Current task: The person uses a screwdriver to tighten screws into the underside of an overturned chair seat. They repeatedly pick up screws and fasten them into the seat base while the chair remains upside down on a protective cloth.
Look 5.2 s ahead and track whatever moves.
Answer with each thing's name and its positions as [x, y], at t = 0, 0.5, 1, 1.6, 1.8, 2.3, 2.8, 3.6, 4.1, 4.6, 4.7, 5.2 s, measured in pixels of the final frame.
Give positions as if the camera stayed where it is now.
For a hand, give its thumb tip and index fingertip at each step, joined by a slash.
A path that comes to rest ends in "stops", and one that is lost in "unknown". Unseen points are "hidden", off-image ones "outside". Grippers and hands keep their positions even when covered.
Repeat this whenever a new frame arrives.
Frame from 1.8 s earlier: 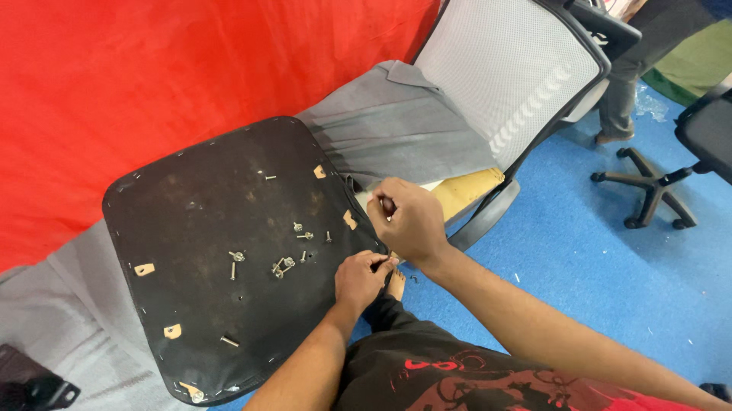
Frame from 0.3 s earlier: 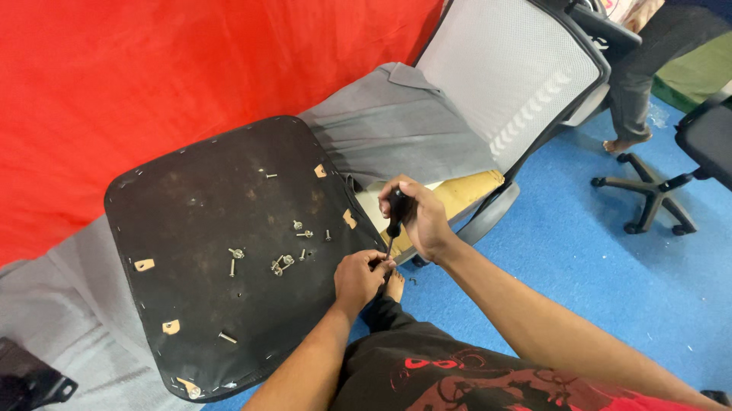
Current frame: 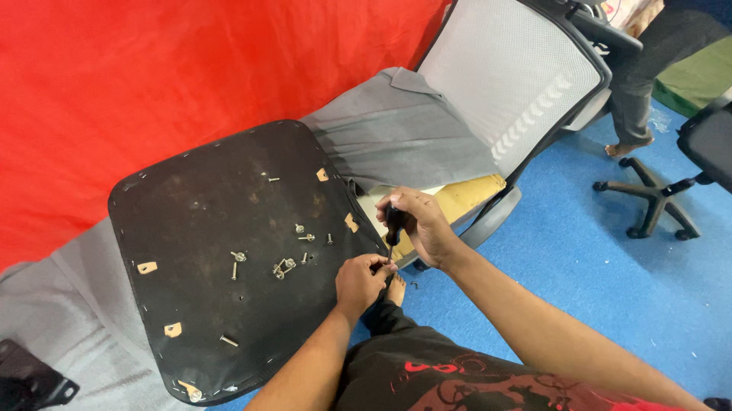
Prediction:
right hand: [397, 198]/[386, 208] [403, 196]/[391, 207] [405, 197]/[401, 209] [418, 192]/[404, 204] [418, 209]/[397, 209] [408, 201]/[387, 213] [418, 185]/[394, 210] [407, 203]/[392, 222] [399, 204]/[388, 222] [405, 196]/[405, 206] [407, 194]/[399, 195] [408, 191]/[399, 202]

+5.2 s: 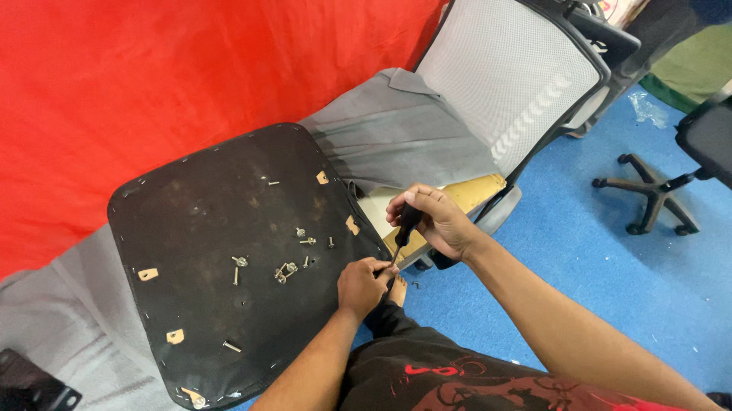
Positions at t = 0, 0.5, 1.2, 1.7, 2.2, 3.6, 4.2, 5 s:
black-handled screwdriver: [404, 233] [409, 249] [402, 253] [405, 236] [409, 234] [396, 234] stops
right hand: [409, 192]/[399, 203] [428, 224]/[425, 233] [399, 248]/[382, 244] [419, 188]/[401, 211] [435, 199]/[418, 186] [392, 226]/[395, 204] [393, 226]/[402, 212] [389, 232]/[405, 208]

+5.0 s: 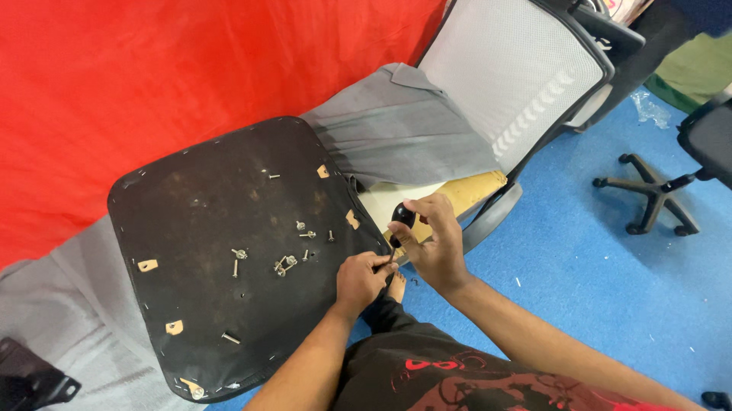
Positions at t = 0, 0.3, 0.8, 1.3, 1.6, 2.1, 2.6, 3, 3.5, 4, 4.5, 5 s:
black-handled screwdriver: [399, 229] [397, 228] [393, 226] [398, 226] [399, 226] [405, 230] [401, 242] [398, 243] [403, 249] [396, 231] [382, 226] [393, 224]
right hand: [389, 227]/[406, 203] [385, 228]/[402, 202] [386, 218]/[399, 197] [402, 212]/[407, 192] [401, 212]/[414, 197] [414, 219]/[424, 205] [412, 244]/[417, 221] [407, 245]/[414, 228] [422, 243]/[424, 232] [406, 214]/[409, 204] [379, 215]/[374, 204] [392, 213]/[387, 207]

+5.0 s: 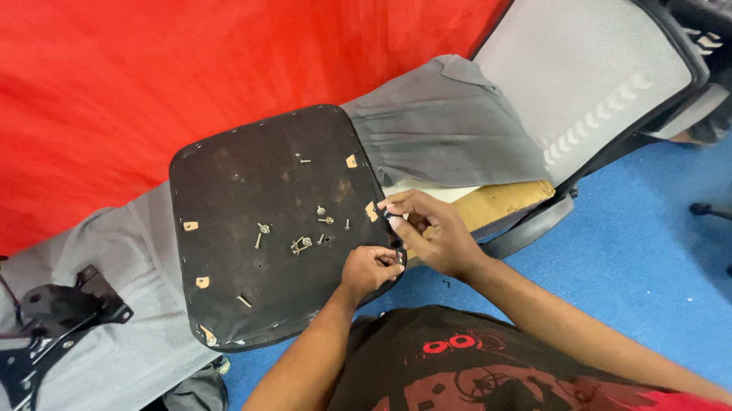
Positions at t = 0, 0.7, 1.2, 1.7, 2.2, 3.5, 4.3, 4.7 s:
right hand: [395, 224]/[391, 218] [416, 222]/[415, 206] [416, 228]/[415, 218] [401, 228]/[403, 213] [405, 219]/[411, 211] [401, 226]/[391, 215] [401, 226]/[397, 214] [389, 243]/[388, 224]

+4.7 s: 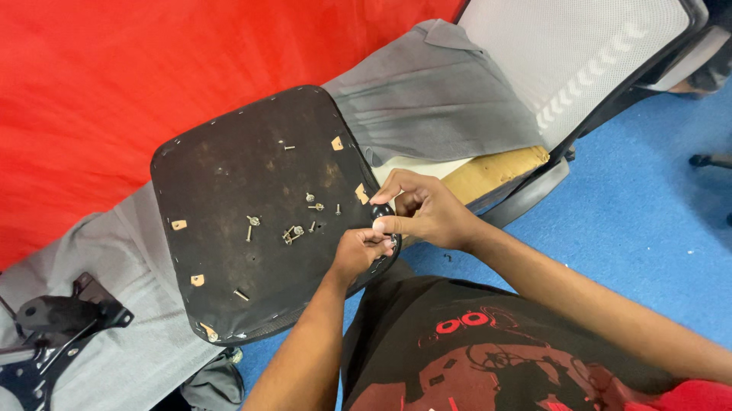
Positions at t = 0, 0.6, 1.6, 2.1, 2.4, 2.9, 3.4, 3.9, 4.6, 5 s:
black-handled screwdriver: [383, 218] [389, 213] [399, 209] [395, 213] [400, 211] [393, 202] [390, 202] [384, 212] [368, 214] [374, 215]
left hand: [390, 244]/[391, 240] [392, 246]/[393, 238] [399, 245]/[394, 240] [397, 246]/[391, 241] [397, 245]/[391, 238] [394, 245]/[388, 242] [399, 245]/[395, 241] [404, 251]/[399, 246] [400, 240]/[394, 243] [397, 237]/[391, 238]
right hand: [378, 225]/[375, 205] [383, 213]/[389, 196] [404, 191]/[404, 169] [399, 201]/[398, 190] [401, 200]/[407, 189] [378, 207]/[390, 191] [386, 191]/[384, 183] [374, 203]/[370, 195] [364, 218]/[360, 205] [375, 213]/[368, 201]

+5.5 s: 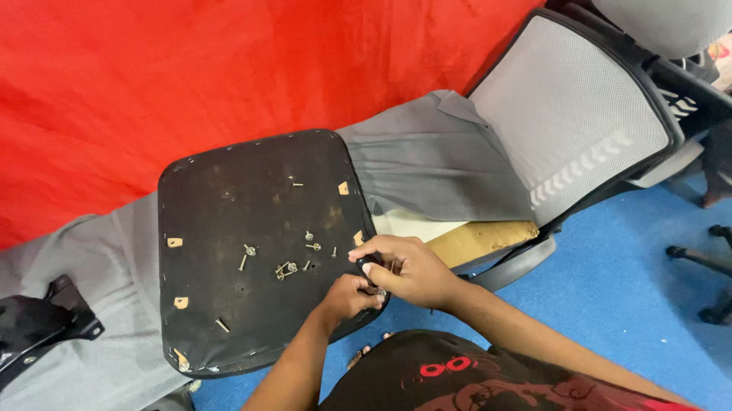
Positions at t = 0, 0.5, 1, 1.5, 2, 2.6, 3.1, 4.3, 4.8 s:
black-handled screwdriver: [371, 268] [392, 270] [400, 281] [405, 284] [405, 280] [406, 281] [408, 282] [418, 281] [411, 281]
left hand: [380, 301]/[380, 295] [384, 299]/[384, 289] [388, 305]/[389, 294] [383, 300]/[386, 292] [382, 295]/[382, 288] [380, 295]/[381, 288] [372, 287]/[373, 284] [374, 285]/[374, 279] unknown
right hand: [369, 269]/[355, 261] [388, 272]/[381, 258] [402, 273]/[388, 266] [404, 273]/[386, 268] [408, 268]/[384, 262] [409, 274]/[388, 265] [409, 290]/[404, 271] [410, 269]/[395, 271] [405, 267]/[397, 277]

